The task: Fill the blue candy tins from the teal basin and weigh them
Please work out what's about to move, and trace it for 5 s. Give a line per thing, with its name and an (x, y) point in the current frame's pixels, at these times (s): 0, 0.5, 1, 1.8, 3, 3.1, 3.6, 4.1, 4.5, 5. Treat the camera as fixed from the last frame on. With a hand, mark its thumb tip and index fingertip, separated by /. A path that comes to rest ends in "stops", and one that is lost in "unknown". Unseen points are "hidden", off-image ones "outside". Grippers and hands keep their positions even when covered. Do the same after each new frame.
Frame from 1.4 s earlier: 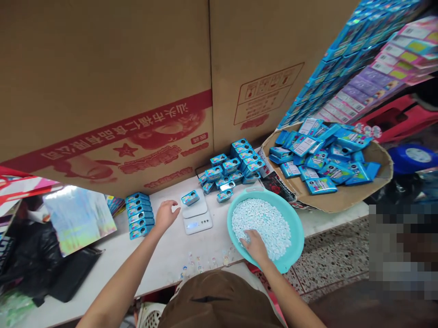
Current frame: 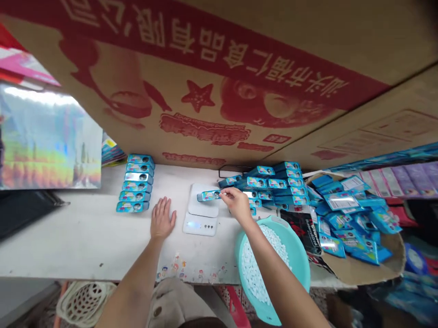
blue candy tin: (209, 195) (209, 195) (209, 195) (209, 195) (128, 223) (128, 219) (133, 213) stops
blue candy tin: hidden hidden hidden hidden (253, 182) (253, 182) (253, 182) (251, 182) (213, 197) (212, 195)
left hand: (174, 212)/(171, 199) (174, 214)/(171, 201) (174, 214)/(171, 201) (175, 213)/(172, 201) (120, 227)/(129, 217) (121, 222)/(127, 212) (217, 209)/(218, 192) (252, 191)/(256, 180) (215, 203)/(218, 194) (199, 215)/(196, 192)
right hand: (220, 193)/(220, 195) (215, 195)/(214, 194) (216, 194)/(215, 194) (254, 258)/(251, 255) (246, 272)/(240, 269) (245, 272)/(240, 268) (257, 262)/(252, 261) (264, 261)/(258, 258) (265, 264)/(258, 261) (262, 267)/(256, 264)

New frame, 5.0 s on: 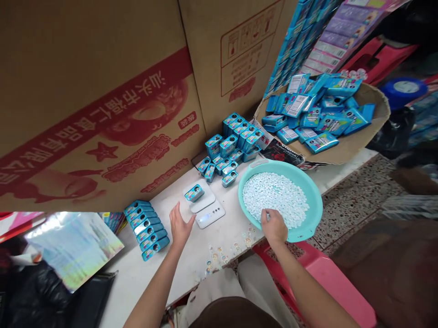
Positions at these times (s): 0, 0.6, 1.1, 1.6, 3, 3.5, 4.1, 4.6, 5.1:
blue candy tin: (194, 193) (194, 193) (194, 193) (207, 189) (193, 192) (194, 194) (196, 193) (179, 263) (162, 261)
left hand: (194, 214)/(179, 202) (192, 248)/(186, 239) (188, 221)/(180, 213) (213, 193)/(206, 185) (200, 202)/(181, 190) (189, 221)/(176, 214) (201, 199)/(192, 189) (176, 270)/(175, 257) (158, 268)/(158, 260)
right hand: (266, 211)/(264, 212) (265, 212)/(264, 214) (266, 211)/(264, 213) (266, 207)/(263, 209) (265, 209)/(263, 213) (264, 212)/(263, 216) (263, 215)/(263, 217) (262, 219)/(264, 220) (261, 219)/(262, 222)

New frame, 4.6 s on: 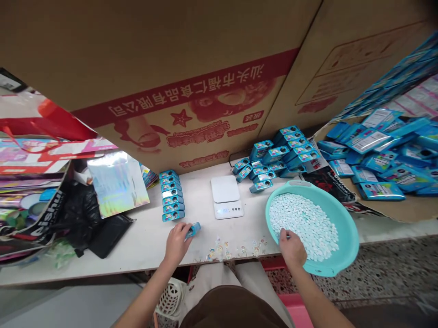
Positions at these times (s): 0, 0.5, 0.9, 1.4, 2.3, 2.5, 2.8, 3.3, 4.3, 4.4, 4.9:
blue candy tin: (193, 231) (177, 223) (177, 217) stops
blue candy tin: (244, 173) (244, 173) (244, 173) (244, 167) (286, 200) (283, 200) (273, 200) (276, 210) (223, 182) stops
left hand: (190, 234)/(193, 225) (174, 227)/(175, 220) (231, 201)/(228, 189) (248, 172)/(244, 166) (295, 208)/(299, 198) (294, 208)/(297, 198) (284, 207)/(277, 196) (283, 218)/(277, 206) (229, 187)/(219, 181) (230, 184)/(220, 179) (224, 194)/(213, 182)
right hand: (284, 230)/(282, 233) (283, 230)/(280, 234) (283, 225)/(280, 229) (288, 221)/(283, 225) (291, 220)/(286, 223) (292, 220)/(286, 223) (292, 220)/(286, 224) (291, 221)/(285, 224) (288, 225)/(284, 228) stops

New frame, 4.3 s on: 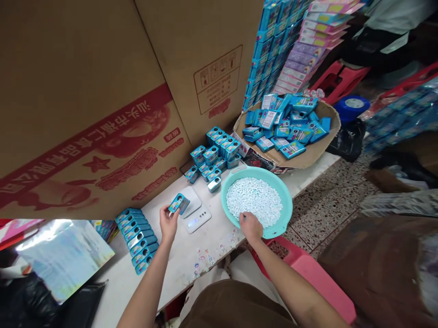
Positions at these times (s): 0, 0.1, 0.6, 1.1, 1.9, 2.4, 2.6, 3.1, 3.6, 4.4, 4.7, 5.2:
blue candy tin: (178, 204) (179, 200) (182, 200) (182, 200) (182, 198) (226, 194) (226, 198) (225, 200) (222, 199) (180, 201) stops
left hand: (179, 209)/(170, 207) (180, 205)/(172, 203) (183, 215)/(171, 208) (189, 261)/(186, 264) (185, 200)/(179, 196) (225, 198)/(227, 188) (227, 201)/(229, 190) (228, 203)/(230, 192) (224, 204)/(222, 196) (183, 204)/(176, 199) (183, 209)/(169, 199) (185, 250)/(176, 243)

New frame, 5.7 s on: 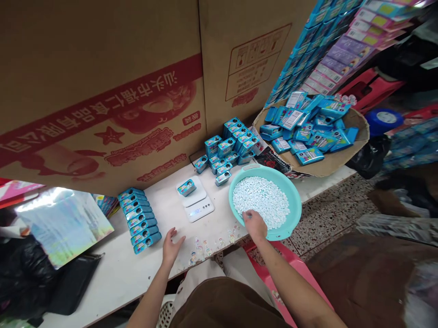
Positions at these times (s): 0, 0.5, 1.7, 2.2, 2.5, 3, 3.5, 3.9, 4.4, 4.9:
blue candy tin: (187, 188) (187, 188) (187, 188) (187, 190) (190, 206) (157, 278) (153, 255) (150, 252) stops
blue candy tin: (222, 179) (222, 179) (222, 179) (222, 179) (222, 179) (222, 179) (222, 179) (222, 179) (222, 176) (190, 188)
left hand: (183, 236)/(175, 228) (183, 241)/(175, 234) (175, 244)/(170, 237) (187, 197)/(177, 185) (184, 213)/(186, 205) (151, 289)/(155, 273) (148, 261)/(148, 253) (197, 223)/(194, 212) (222, 181)/(220, 173) (190, 192)/(187, 186)
right hand: (245, 213)/(245, 214) (245, 212)/(243, 214) (187, 188)/(184, 188) (218, 202)/(219, 202) (242, 226)/(244, 225) (237, 228)/(239, 228) (244, 231)/(245, 230) (252, 225)/(252, 226) (260, 219)/(258, 222) (261, 219)/(258, 222)

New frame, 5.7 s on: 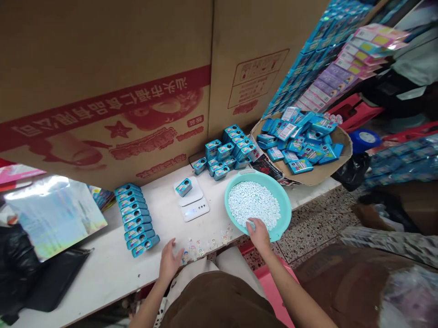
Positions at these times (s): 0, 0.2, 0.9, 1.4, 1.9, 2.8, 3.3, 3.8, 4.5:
handful of white candies: hidden hidden hidden (249, 214) (213, 189) (187, 179) (185, 181) (184, 182) hidden
left hand: (182, 248)/(176, 240) (176, 269)/(173, 266) (188, 293)/(186, 290) (168, 213)/(162, 209) stops
right hand: (248, 222)/(247, 220) (243, 216)/(244, 212) (234, 217)/(239, 222) (247, 204)/(247, 211) (212, 175)/(217, 183) (187, 166)/(188, 174) (186, 168)/(187, 177) stops

